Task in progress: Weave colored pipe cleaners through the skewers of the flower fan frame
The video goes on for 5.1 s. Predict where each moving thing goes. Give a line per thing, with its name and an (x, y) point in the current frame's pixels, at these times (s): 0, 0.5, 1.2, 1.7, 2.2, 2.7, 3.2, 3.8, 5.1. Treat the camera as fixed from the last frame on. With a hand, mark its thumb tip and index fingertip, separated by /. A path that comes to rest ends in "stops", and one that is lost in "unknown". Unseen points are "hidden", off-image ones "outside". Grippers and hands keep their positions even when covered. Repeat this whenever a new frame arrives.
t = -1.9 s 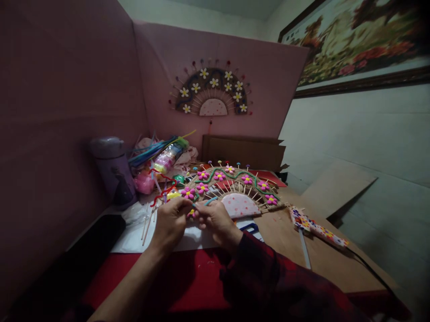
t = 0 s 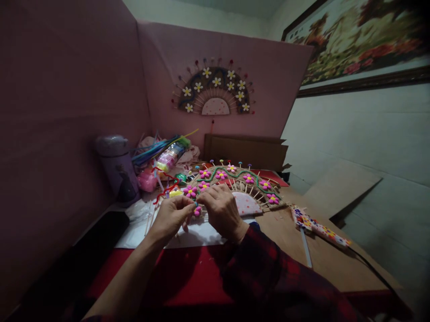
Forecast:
left hand: (199, 203)/(194, 211) (198, 200)/(195, 202) (196, 199)/(196, 200) (198, 201)/(197, 206) (201, 201)/(198, 204) (194, 197)/(193, 204) (198, 202)/(197, 207) (198, 199)/(195, 201) (201, 204)/(199, 209)
right hand: (201, 199)/(198, 203) (199, 203)/(198, 210) (197, 198)/(200, 204) (199, 203)/(201, 210) (200, 203)/(202, 209) (199, 207)/(196, 211) (201, 198)/(202, 203) (196, 202)/(199, 206) (201, 205)/(203, 210)

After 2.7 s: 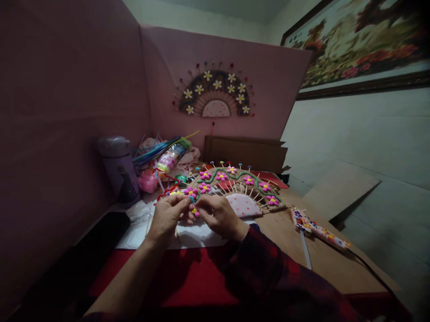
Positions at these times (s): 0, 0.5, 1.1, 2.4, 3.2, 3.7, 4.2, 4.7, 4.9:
left hand: (195, 198)/(193, 205) (199, 203)/(198, 208) (199, 200)/(196, 202) (202, 205)/(199, 210) (199, 199)/(195, 206) (197, 203)/(195, 210) stops
right hand: (199, 208)/(197, 212) (201, 199)/(203, 204) (197, 203)/(200, 207) (202, 206)/(203, 211) (201, 202)/(201, 207) (200, 211)/(197, 213) (199, 198)/(202, 202) stops

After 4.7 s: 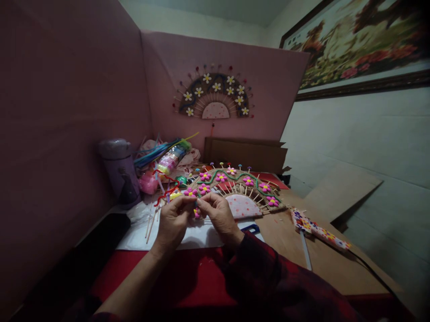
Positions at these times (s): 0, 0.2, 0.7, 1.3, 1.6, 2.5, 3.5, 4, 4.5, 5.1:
left hand: (197, 204)/(197, 201) (198, 205)/(198, 202) (194, 206)/(193, 204) (196, 202)/(192, 203) (197, 204)/(193, 207) (200, 205)/(193, 208) (199, 204)/(194, 209) (197, 201)/(193, 206) (197, 203)/(193, 208) (196, 209)/(196, 210)
right hand: (197, 199)/(200, 205) (198, 199)/(200, 205) (196, 206)/(194, 209) (199, 204)/(194, 203) (197, 212)/(195, 214) (197, 201)/(199, 206) (196, 206)/(201, 209) (196, 203)/(196, 209) (194, 205)/(197, 211) (201, 209)/(200, 216)

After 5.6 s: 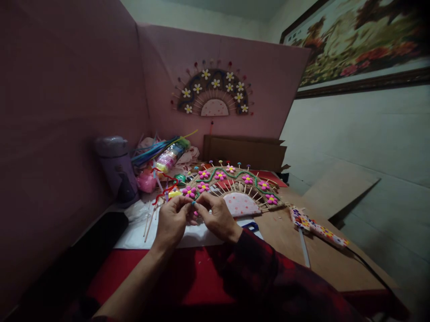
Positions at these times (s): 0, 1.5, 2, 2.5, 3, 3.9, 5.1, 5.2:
left hand: (196, 203)/(194, 203) (194, 208)/(196, 212) (197, 202)/(196, 204) stops
right hand: (197, 204)/(198, 210) (198, 207)/(197, 213) (198, 202)/(196, 210) (198, 203)/(197, 211) (197, 205)/(199, 213) (197, 201)/(197, 206) (195, 203)/(193, 204) (195, 203)/(192, 203)

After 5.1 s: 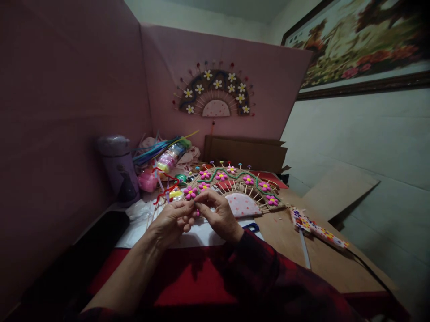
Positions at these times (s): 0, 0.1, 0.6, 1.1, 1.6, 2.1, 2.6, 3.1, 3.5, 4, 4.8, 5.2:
left hand: (198, 204)/(196, 207) (198, 204)/(196, 207) (197, 206)/(194, 211) (197, 208)/(195, 212) (197, 206)/(195, 212) (198, 213)/(192, 216) (198, 213)/(191, 217) (196, 205)/(194, 206) (196, 205)/(194, 209) stops
right hand: (197, 203)/(195, 204) (197, 203)/(194, 203) (195, 206)/(196, 205) (196, 207)/(195, 206) (196, 207)/(197, 204) (196, 211)/(197, 208) (195, 213)/(197, 209) (197, 207)/(193, 199) stops

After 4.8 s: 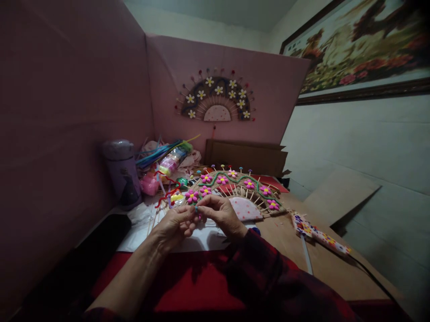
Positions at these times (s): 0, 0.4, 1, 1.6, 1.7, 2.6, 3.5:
floral-patterned hot glue gun: (316, 233) (316, 233) (316, 233) (316, 233) (316, 233) hidden (219, 197)
left hand: (200, 208)/(198, 213) (200, 210)/(198, 214) (199, 215)/(193, 219) (198, 212)/(196, 207) (199, 215)/(199, 205) (207, 212)/(204, 210) (209, 218)/(212, 211)
right hand: (198, 208)/(198, 208) (198, 210)/(199, 208) (198, 214)/(200, 212) (290, 176)/(282, 183) (319, 199)/(313, 202) unknown

